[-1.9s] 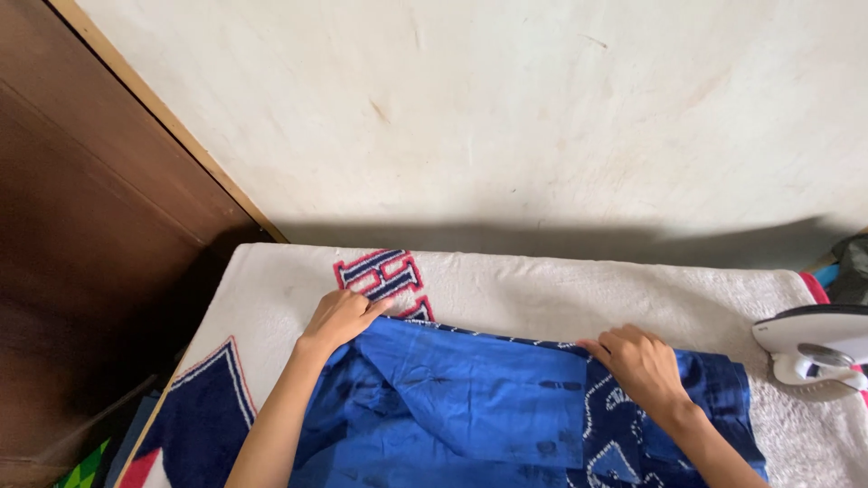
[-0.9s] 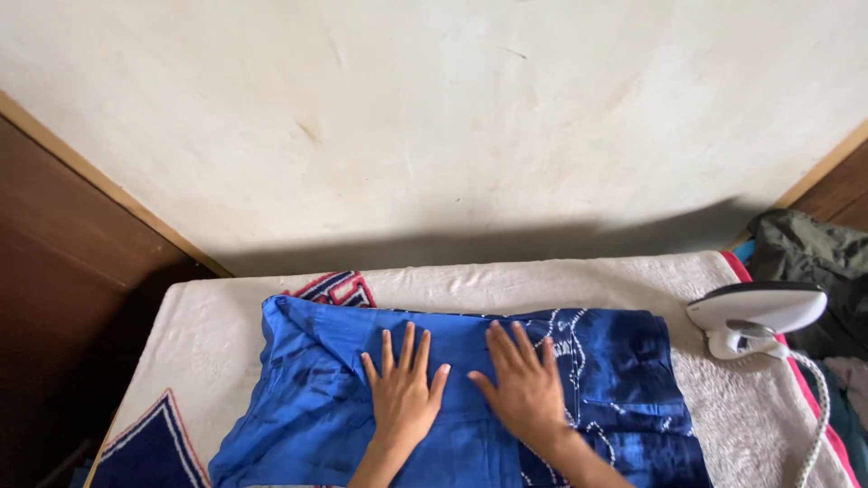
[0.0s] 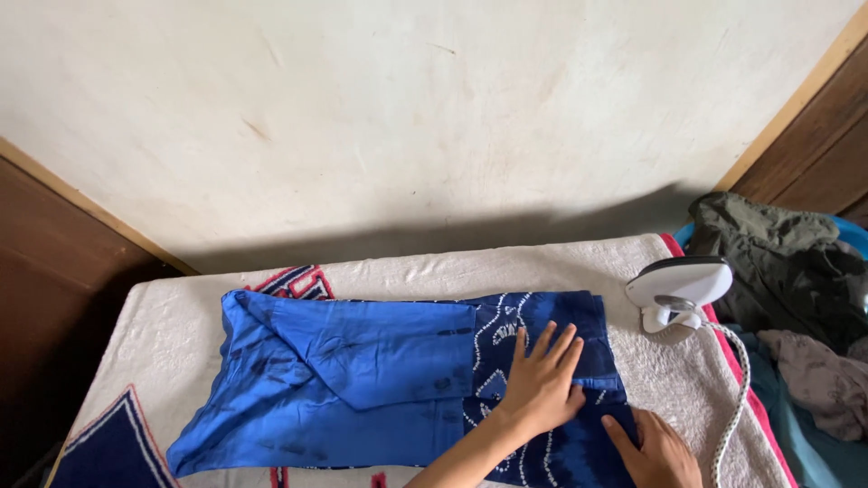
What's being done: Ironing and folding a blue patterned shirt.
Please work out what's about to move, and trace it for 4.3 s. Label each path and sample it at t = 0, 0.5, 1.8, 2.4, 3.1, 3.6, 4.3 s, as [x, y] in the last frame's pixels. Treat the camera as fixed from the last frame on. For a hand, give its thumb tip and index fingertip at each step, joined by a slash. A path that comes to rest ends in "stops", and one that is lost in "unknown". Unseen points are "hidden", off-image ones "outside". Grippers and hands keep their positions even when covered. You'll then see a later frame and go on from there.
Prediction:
blue patterned shirt: [414, 384] [421, 379] [390, 378] [345, 381] [337, 377] [331, 372] [364, 372]
left hand: [574, 390]/[575, 340] [588, 365]/[592, 340] [416, 332]/[456, 302] [348, 371]/[338, 330] [366, 328]/[358, 338] [365, 471]/[366, 400] [346, 415]/[288, 372]
right hand: [609, 420]/[631, 422] [617, 415]/[635, 420] [497, 333]/[482, 321] [393, 368]/[392, 325] [404, 362]/[394, 338] [442, 308]/[443, 287] [445, 331]/[439, 321]

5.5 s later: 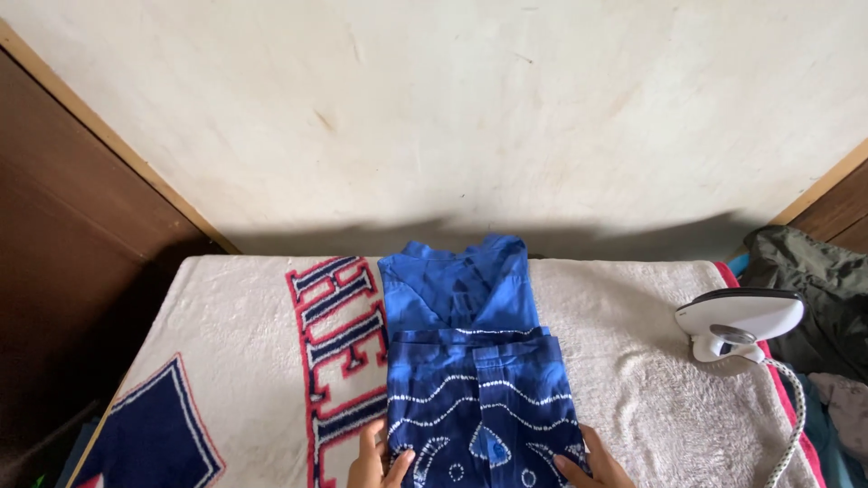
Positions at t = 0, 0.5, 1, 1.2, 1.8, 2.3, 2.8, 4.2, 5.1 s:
blue patterned shirt: [475, 373] [471, 371] [479, 376] [478, 372] [475, 369] [478, 370] [480, 370] [477, 377] [475, 353]
left hand: [409, 449]/[386, 417] [400, 345]/[386, 342] [414, 444]/[405, 424] [415, 472]/[415, 457] [408, 412]/[385, 396] [403, 352]/[396, 344] [386, 408]/[409, 374] [408, 406]/[429, 379] [405, 369]/[409, 368]
right hand: [563, 447]/[570, 421] [541, 338]/[543, 332] [560, 408]/[572, 387] [560, 412]/[568, 380] [543, 344]/[547, 329] [542, 334]/[533, 328] [577, 399]/[545, 361] [555, 393]/[519, 352] [542, 351]/[532, 368]

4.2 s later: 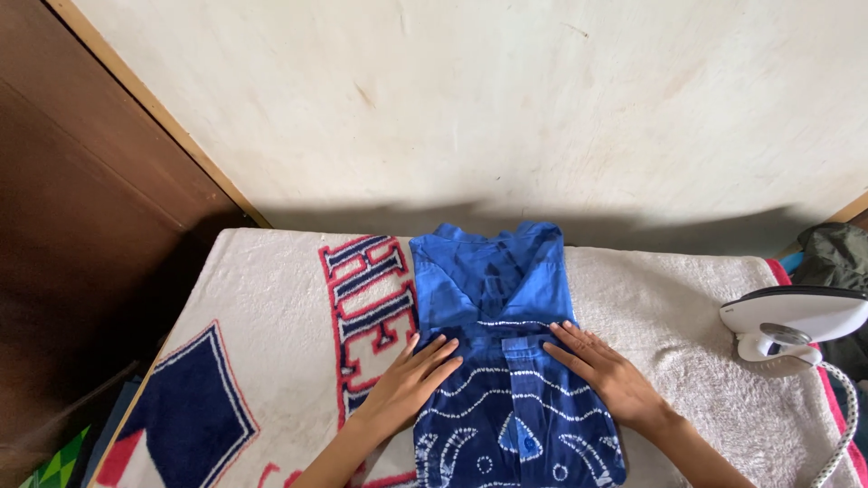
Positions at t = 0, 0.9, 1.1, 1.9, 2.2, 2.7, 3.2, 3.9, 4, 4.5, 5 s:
blue patterned shirt: [505, 359] [502, 337] [499, 330] [497, 327] [495, 326] [492, 326] [510, 313] [513, 337] [514, 335] [519, 348] [516, 342]
left hand: [433, 381]/[457, 356] [432, 346]/[436, 346] [426, 330]/[408, 325] [401, 265]/[413, 286] [415, 262]/[413, 277] [516, 395]/[517, 318] [554, 362]/[547, 301] [445, 383]/[453, 378] [422, 372]/[420, 367] [439, 382]/[428, 388] [442, 353]/[431, 370]
right hand: [583, 383]/[549, 339] [572, 341]/[560, 357] [573, 322]/[576, 315] [561, 260]/[565, 282] [556, 255]/[564, 268] [573, 280]/[570, 309] [570, 287]/[569, 266] [597, 376]/[609, 345] [602, 377]/[615, 356] [610, 374]/[613, 371] [605, 356]/[608, 352]

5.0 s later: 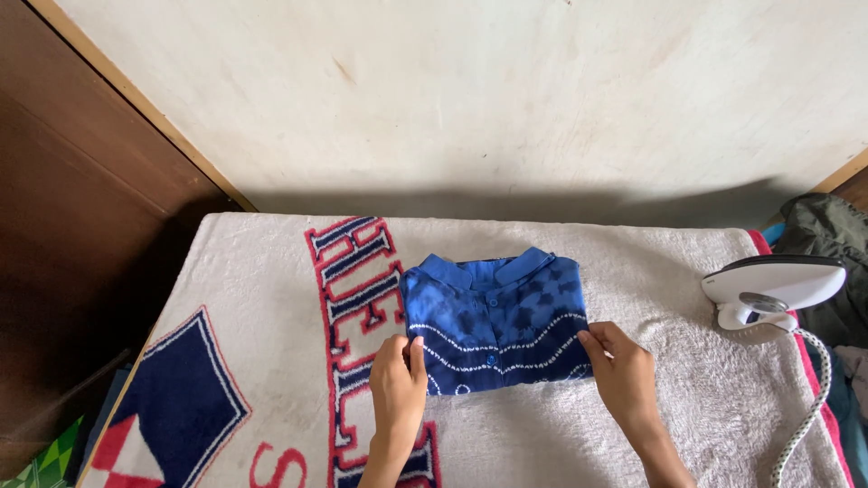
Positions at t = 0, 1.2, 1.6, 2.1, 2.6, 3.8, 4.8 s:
left hand: [421, 339]/[411, 357] [418, 345]/[407, 359] [414, 284]/[406, 297] [434, 285]/[433, 272] [465, 312]/[476, 298] [412, 316]/[393, 320] [434, 338]/[434, 334]
right hand: [583, 336]/[586, 331] [577, 328]/[588, 331] [563, 266]/[568, 278] [555, 263]/[550, 256] [516, 292]/[506, 280] [606, 287]/[596, 274] [550, 335]/[549, 338]

